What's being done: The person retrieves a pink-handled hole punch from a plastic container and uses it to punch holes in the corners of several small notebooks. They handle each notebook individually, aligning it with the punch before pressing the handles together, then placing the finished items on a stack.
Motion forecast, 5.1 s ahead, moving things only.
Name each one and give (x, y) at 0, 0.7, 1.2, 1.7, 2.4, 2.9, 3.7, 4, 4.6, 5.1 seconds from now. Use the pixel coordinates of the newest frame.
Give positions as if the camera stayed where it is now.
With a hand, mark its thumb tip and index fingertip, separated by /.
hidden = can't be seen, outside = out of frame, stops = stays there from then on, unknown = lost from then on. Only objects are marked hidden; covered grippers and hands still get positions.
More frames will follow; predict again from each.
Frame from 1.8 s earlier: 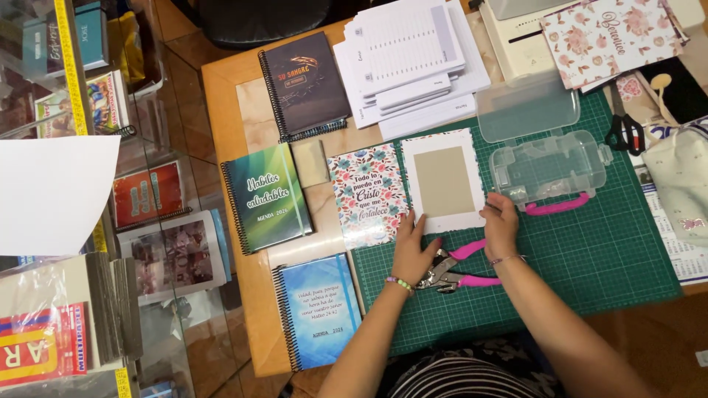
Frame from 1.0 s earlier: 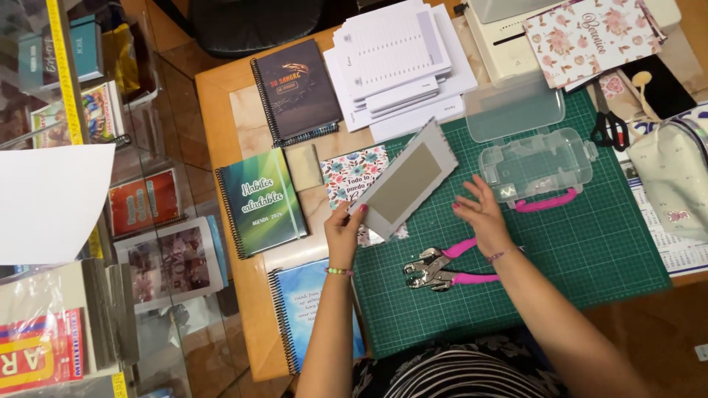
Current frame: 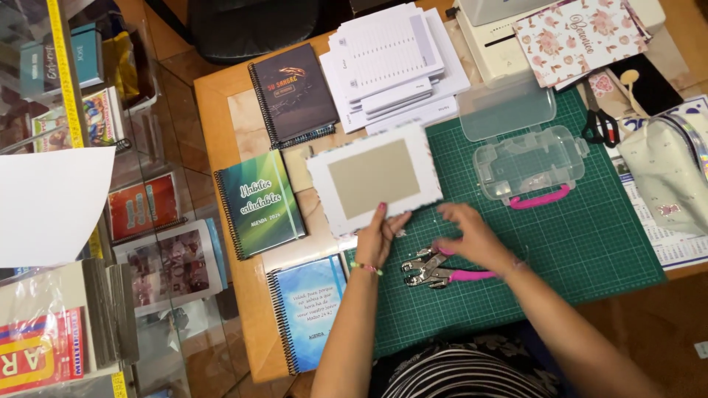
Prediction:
white cover board with gray center: (374, 179) (353, 158) (360, 154) (360, 151) (394, 155) (416, 159) (425, 160) (430, 161) (428, 159) (423, 157)
pink-handled hole punch: (440, 268) (443, 234) (452, 206) (454, 210) (466, 197) (475, 190) (477, 187) stops
left hand: (380, 205)/(394, 210) (356, 189)/(373, 217) (384, 191)/(389, 180) (380, 190)/(412, 186) (422, 193)/(435, 189) (432, 192)/(442, 191) (439, 205)/(437, 192) (446, 191)/(446, 216) (440, 194)/(444, 212) (443, 196)/(444, 189)
right hand: (436, 246)/(440, 218) (450, 255)/(441, 236) (455, 249)/(434, 205) (447, 251)/(435, 218) (470, 226)/(455, 216) (481, 215)/(464, 193) (483, 209)/(467, 194) stops

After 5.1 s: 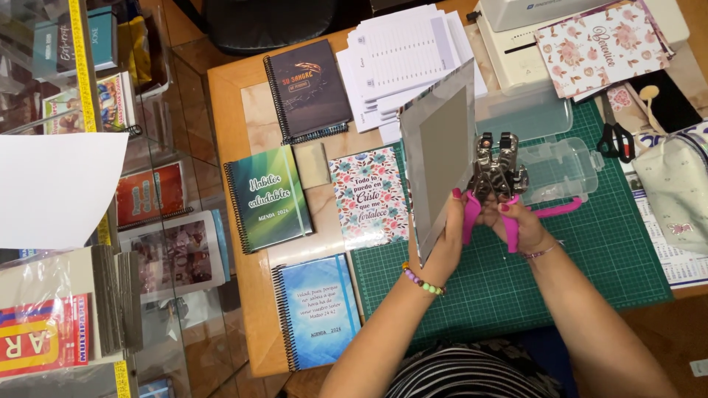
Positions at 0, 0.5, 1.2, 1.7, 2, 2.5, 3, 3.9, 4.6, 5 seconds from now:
white cover board with gray center: (442, 157) (439, 152) (415, 154) (407, 169) (413, 166) (396, 149) (421, 130) (446, 129) stops
pink-handled hole punch: (493, 188) (494, 185) (491, 187) (495, 193) (493, 198) (489, 206) (466, 219) (465, 216) (470, 214) (471, 212)
left hand: (461, 198)/(462, 191) (462, 201)/(456, 174) (441, 191)/(458, 194) (370, 208)/(372, 201) (379, 187)/(379, 206) (360, 179)/(366, 183) (381, 163)/(390, 170) (425, 163)/(424, 176) (429, 162)/(423, 158) (429, 163)/(425, 160)
right hand: (497, 209)/(482, 197) (497, 208)/(478, 189) (481, 211)/(470, 193) (482, 210)/(492, 217) (480, 217)/(476, 204) (477, 227)/(473, 213) (460, 238)/(458, 229) (470, 244)/(440, 224) (476, 239)/(443, 228) (477, 238)/(447, 215)

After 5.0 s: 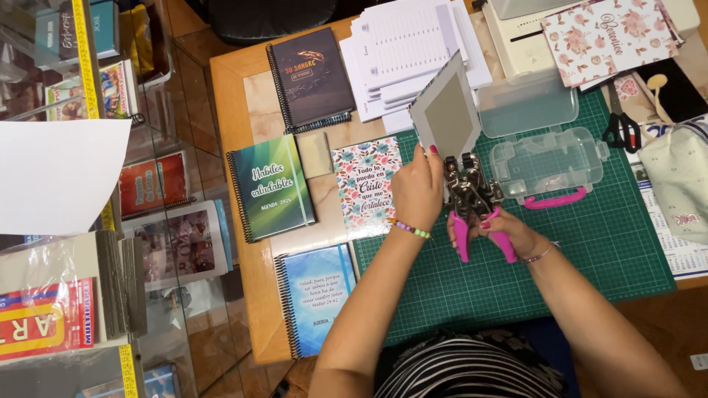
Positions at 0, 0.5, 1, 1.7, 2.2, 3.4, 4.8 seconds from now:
white cover board with gray center: (447, 113) (443, 114) (443, 118) (431, 126) (412, 145) (404, 168) hidden
pink-handled hole punch: (472, 203) (472, 202) (472, 203) (460, 209) (443, 255) stops
floral cover with 'Cristo' lettering: (371, 186) (371, 186) (371, 186) (371, 186) (371, 186) (371, 186) (421, 170)
left hand: (431, 152)/(427, 149) (432, 152)/(425, 150) (432, 153)/(425, 149) (416, 163)/(422, 176) (373, 176)/(379, 194) (343, 194)/(337, 189) (392, 184)/(379, 168)
right hand: (479, 229)/(449, 206) (481, 226)/(449, 206) (481, 226)/(450, 206) (458, 232)/(456, 236) (452, 268)/(447, 232) (425, 172)/(422, 170) (453, 171)/(463, 152)

